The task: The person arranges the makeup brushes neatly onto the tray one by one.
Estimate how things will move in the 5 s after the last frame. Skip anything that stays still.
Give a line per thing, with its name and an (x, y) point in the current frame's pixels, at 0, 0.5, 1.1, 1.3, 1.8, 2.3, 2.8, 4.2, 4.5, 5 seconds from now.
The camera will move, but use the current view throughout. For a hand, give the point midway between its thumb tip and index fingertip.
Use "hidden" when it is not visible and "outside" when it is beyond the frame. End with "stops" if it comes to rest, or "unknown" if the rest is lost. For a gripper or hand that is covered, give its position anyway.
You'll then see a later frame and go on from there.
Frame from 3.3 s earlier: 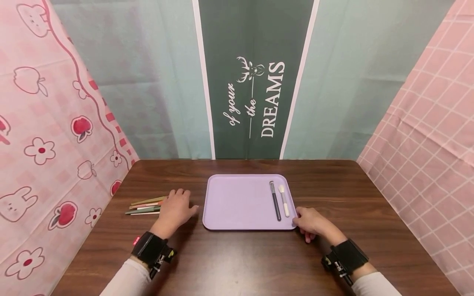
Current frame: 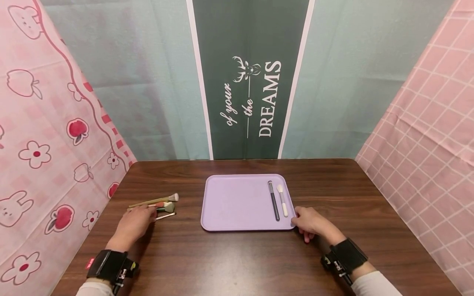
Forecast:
thin white makeup brush: (152, 220) (157, 213) (164, 216) (168, 215) (178, 212) (190, 209) (203, 206) (243, 203) (251, 204) (260, 203)
left hand: (157, 219) (162, 213) (168, 216) (171, 215) (181, 211) (193, 208) (205, 206) (247, 200) (255, 200) (264, 199)

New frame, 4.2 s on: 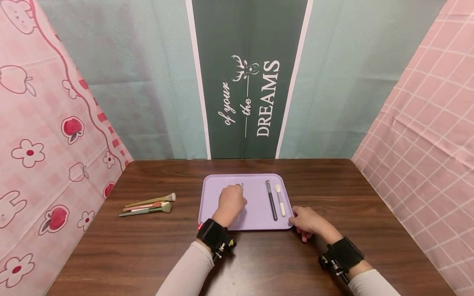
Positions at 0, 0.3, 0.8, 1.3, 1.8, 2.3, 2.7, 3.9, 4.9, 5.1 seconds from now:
thin white makeup brush: (241, 203) (249, 204) (258, 203) (263, 204) stops
left hand: (245, 199) (253, 200) (262, 199) (267, 199) (268, 199) (269, 200) (269, 200) (238, 190) (200, 198) (194, 198)

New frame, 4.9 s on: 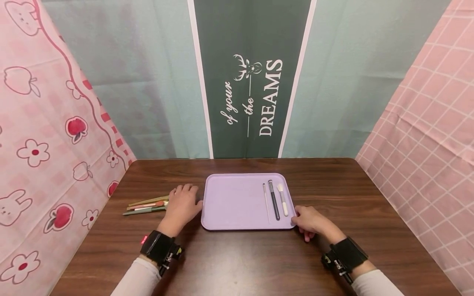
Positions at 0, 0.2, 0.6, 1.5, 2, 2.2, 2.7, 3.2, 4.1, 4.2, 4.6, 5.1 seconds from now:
green makeup brush: (149, 210) (149, 210) (149, 210) (149, 210) (149, 210) (149, 210) (149, 211) (149, 214) (164, 211) (167, 211) (178, 211) (189, 206)
left hand: (202, 197) (197, 198) (186, 200) (165, 212) (162, 211) (160, 212) (157, 212) (158, 213) (171, 211) (174, 210) (183, 208) (194, 203)

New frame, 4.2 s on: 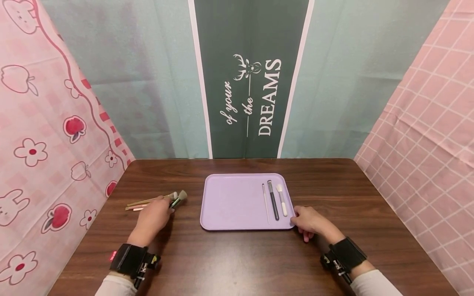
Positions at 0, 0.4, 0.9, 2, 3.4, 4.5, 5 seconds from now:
green makeup brush: (166, 211) (177, 211) (188, 206) (212, 202) (241, 201) (255, 202) (256, 202)
left hand: (173, 210) (182, 208) (193, 203) (218, 200) (245, 196) (258, 198) (259, 197)

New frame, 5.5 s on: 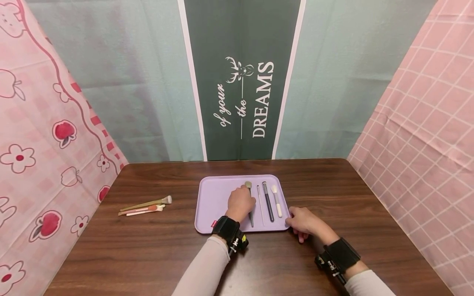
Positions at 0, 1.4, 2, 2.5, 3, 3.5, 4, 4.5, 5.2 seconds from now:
left hand: (253, 197) (254, 197) (253, 196) (238, 197) (218, 200) (204, 200) (188, 206) (175, 210) (161, 214)

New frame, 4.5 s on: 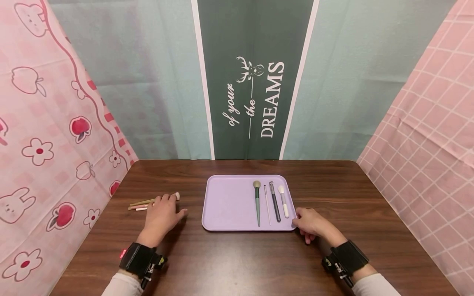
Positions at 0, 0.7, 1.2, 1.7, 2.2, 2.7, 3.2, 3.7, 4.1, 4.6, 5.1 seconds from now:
pale pink makeup brush with white tip: (153, 207) (153, 207) (153, 207) (153, 208) (153, 210) (154, 211) (153, 211) (154, 212) (158, 210) (166, 207) (173, 205)
left hand: (183, 206) (170, 211) (164, 210) (154, 211) (153, 211) (154, 212) (153, 214) (153, 215) (157, 213) (163, 211) (172, 210)

